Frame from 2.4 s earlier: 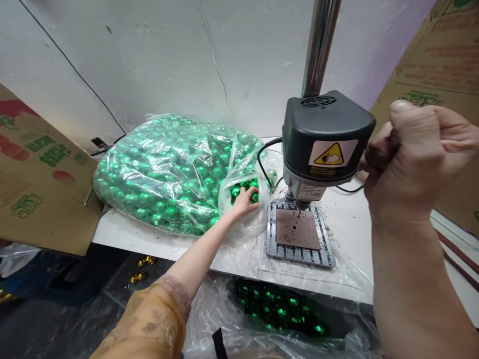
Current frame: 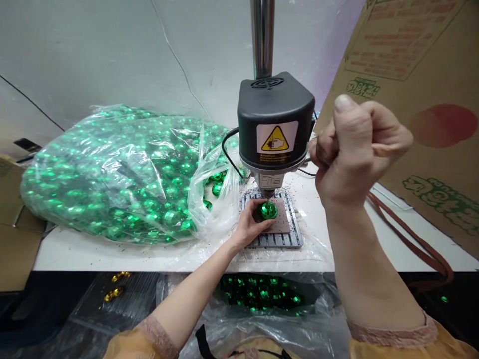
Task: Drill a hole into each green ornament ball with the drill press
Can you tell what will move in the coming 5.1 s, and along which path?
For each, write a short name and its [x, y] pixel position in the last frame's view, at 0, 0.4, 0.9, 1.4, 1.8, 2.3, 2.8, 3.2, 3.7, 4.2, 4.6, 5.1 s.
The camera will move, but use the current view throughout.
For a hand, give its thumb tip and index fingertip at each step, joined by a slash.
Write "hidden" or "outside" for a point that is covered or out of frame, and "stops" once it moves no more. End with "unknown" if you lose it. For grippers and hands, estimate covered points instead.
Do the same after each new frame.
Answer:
shiny green ornament ball: [269, 210] [270, 210] [270, 211] [269, 211] [269, 211] [269, 265] hidden hidden hidden hidden hidden hidden
shiny green ornament ball: hidden hidden hidden hidden hidden hidden [216, 191] [225, 189] [256, 208] [265, 210] stops
metal drill press feed lever: [319, 153] [315, 172] [313, 171] [311, 176] [312, 177] [320, 161] [315, 162] [316, 161] [317, 161] [319, 161] [318, 165] [313, 171]
left hand: [276, 219]/[266, 202] [277, 220]/[266, 203] [276, 220]/[266, 203] [277, 220]/[266, 203] [277, 220]/[266, 203] [277, 283]/[276, 265] [217, 198]/[220, 189] [232, 192]/[224, 180] [259, 208]/[254, 199] [272, 216]/[266, 201] [276, 219]/[268, 202] [276, 219]/[269, 203]
right hand: [338, 92]/[343, 146] [335, 158]/[346, 197] [333, 174]/[341, 201] [324, 185]/[339, 211] [321, 189]/[338, 216] [338, 119]/[336, 166] [340, 122]/[343, 166] [341, 125]/[336, 170] [339, 127]/[337, 173] [341, 125]/[340, 174] [339, 131]/[343, 177] [336, 167]/[343, 198]

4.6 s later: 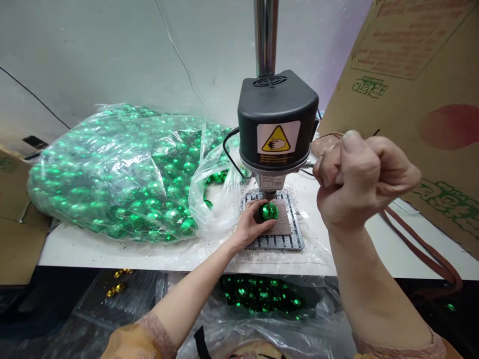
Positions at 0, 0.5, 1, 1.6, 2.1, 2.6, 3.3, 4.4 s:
shiny green ornament ball: [269, 211] [270, 212] [270, 212] [270, 212] [267, 276] hidden hidden hidden
shiny green ornament ball: hidden hidden hidden hidden hidden hidden [226, 185] [266, 210]
metal drill press feed lever: [320, 168] [315, 174] [314, 176] [314, 178] [320, 163] stops
left hand: [276, 220]/[269, 203] [277, 221]/[270, 205] [277, 221]/[270, 205] [277, 221]/[269, 205] [273, 290]/[269, 273] [223, 191]/[228, 182] [227, 184]/[227, 175] [272, 219]/[265, 201]
right hand: [343, 133]/[346, 180] [338, 170]/[346, 203] [331, 182]/[339, 211] [328, 185]/[341, 215] [341, 118]/[338, 168] unknown

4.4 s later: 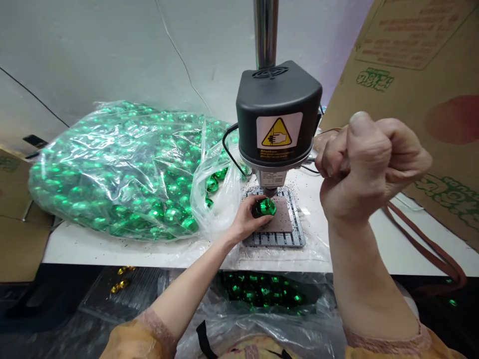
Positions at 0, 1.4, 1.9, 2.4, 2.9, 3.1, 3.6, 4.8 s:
shiny green ornament ball: [266, 207] [270, 209] [271, 209] [271, 210] [265, 231] hidden hidden hidden
metal drill press feed lever: [322, 157] [319, 168] [316, 173] [315, 175] [323, 154] stops
left hand: [273, 216]/[266, 198] [277, 219]/[270, 201] [278, 219]/[271, 200] [278, 219]/[270, 200] [275, 243]/[267, 223] [265, 305]/[270, 289] [218, 187]/[221, 180] [264, 201]/[256, 194]
right hand: [348, 118]/[345, 170] [338, 167]/[346, 200] [330, 180]/[346, 209] [326, 186]/[346, 214] [344, 98]/[352, 150] [346, 98]/[348, 150] [350, 99]/[346, 153] [354, 95]/[352, 153]

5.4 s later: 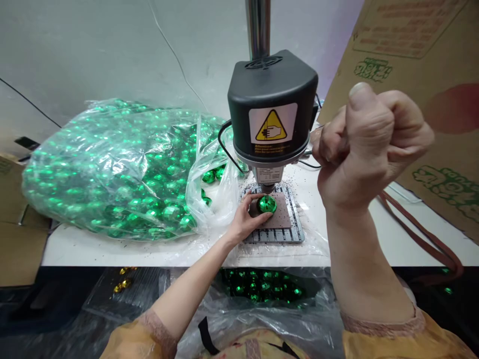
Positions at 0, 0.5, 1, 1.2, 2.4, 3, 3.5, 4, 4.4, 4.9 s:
shiny green ornament ball: hidden hidden hidden hidden hidden hidden [218, 173] [246, 201] [259, 202] [267, 205]
metal drill press feed lever: [320, 151] [318, 163] [315, 167] [314, 169] [319, 151] [317, 154] [316, 152] [318, 153] [321, 155] [322, 155]
left hand: [272, 213]/[264, 196] [274, 215]/[265, 198] [275, 214]/[265, 198] [274, 214]/[266, 198] [274, 212]/[263, 199] [225, 217]/[232, 211] [222, 173]/[225, 168] [251, 204]/[244, 190] [266, 209]/[258, 193] [274, 214]/[265, 196]
right hand: [351, 91]/[344, 151] [352, 136]/[353, 181] [340, 164]/[346, 195] [333, 170]/[344, 200] [339, 109]/[346, 162] [349, 101]/[340, 161] [351, 105]/[343, 163] [355, 107]/[340, 162] [355, 109]/[343, 166] [349, 111]/[349, 163]

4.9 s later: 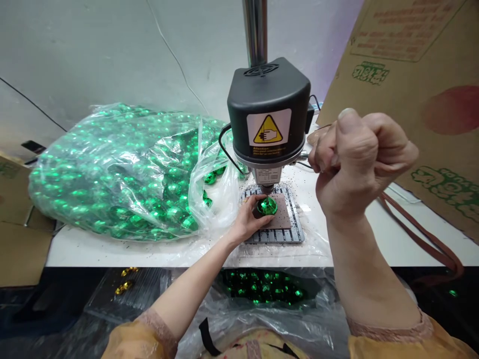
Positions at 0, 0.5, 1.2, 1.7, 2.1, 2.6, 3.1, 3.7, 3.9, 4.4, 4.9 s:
shiny green ornament ball: hidden hidden hidden hidden hidden hidden [224, 185] [257, 202] [259, 203] [268, 206] [270, 207]
metal drill press feed lever: [317, 157] [313, 169] [311, 172] [314, 157] [312, 158] [311, 158] [314, 157] [316, 159] [317, 159] [319, 158] [316, 164]
left hand: [274, 215]/[266, 197] [275, 217]/[267, 199] [276, 217]/[267, 199] [273, 217]/[262, 201] [265, 308]/[269, 293] [211, 182]/[218, 176] [224, 182]/[220, 178] [256, 201]/[252, 194] [263, 207]/[255, 196] [277, 214]/[264, 199] [277, 216]/[264, 200]
right hand: [340, 116]/[342, 165] [336, 158]/[347, 194] [319, 182]/[339, 207] [335, 121]/[336, 169] [342, 111]/[335, 162] [339, 121]/[338, 168] [342, 124]/[333, 170] [337, 124]/[345, 172] [340, 126]/[347, 171] [340, 123]/[348, 171] [335, 147]/[349, 187]

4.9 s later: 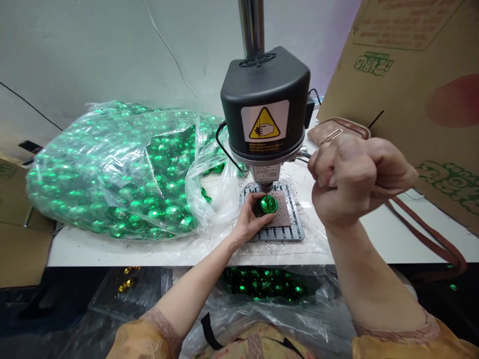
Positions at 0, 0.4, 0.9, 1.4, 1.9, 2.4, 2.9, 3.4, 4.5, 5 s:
shiny green ornament ball: [269, 204] [268, 205] [268, 205] [269, 205] [264, 285] hidden hidden hidden hidden hidden
shiny green ornament ball: hidden hidden hidden hidden hidden hidden hidden [216, 179] [263, 203] [267, 205]
metal drill press feed lever: [316, 161] [312, 163] [311, 166] [312, 169] [314, 152] [310, 151] [312, 150] [314, 152] [319, 151] [319, 152]
left hand: [277, 214]/[264, 197] [276, 214]/[265, 198] [276, 214]/[263, 197] [276, 214]/[264, 198] [271, 292]/[270, 278] [212, 192]/[221, 183] [225, 171]/[224, 166] [215, 170]/[219, 168] [272, 210]/[262, 194] [274, 213]/[265, 196]
right hand: [336, 142]/[350, 184] [330, 161]/[346, 196] [318, 177]/[342, 205] [319, 178]/[336, 208] [338, 96]/[342, 152] [340, 106]/[339, 160] [338, 106]/[332, 162] [338, 108]/[331, 160] [347, 96]/[349, 157] [342, 111]/[348, 166]

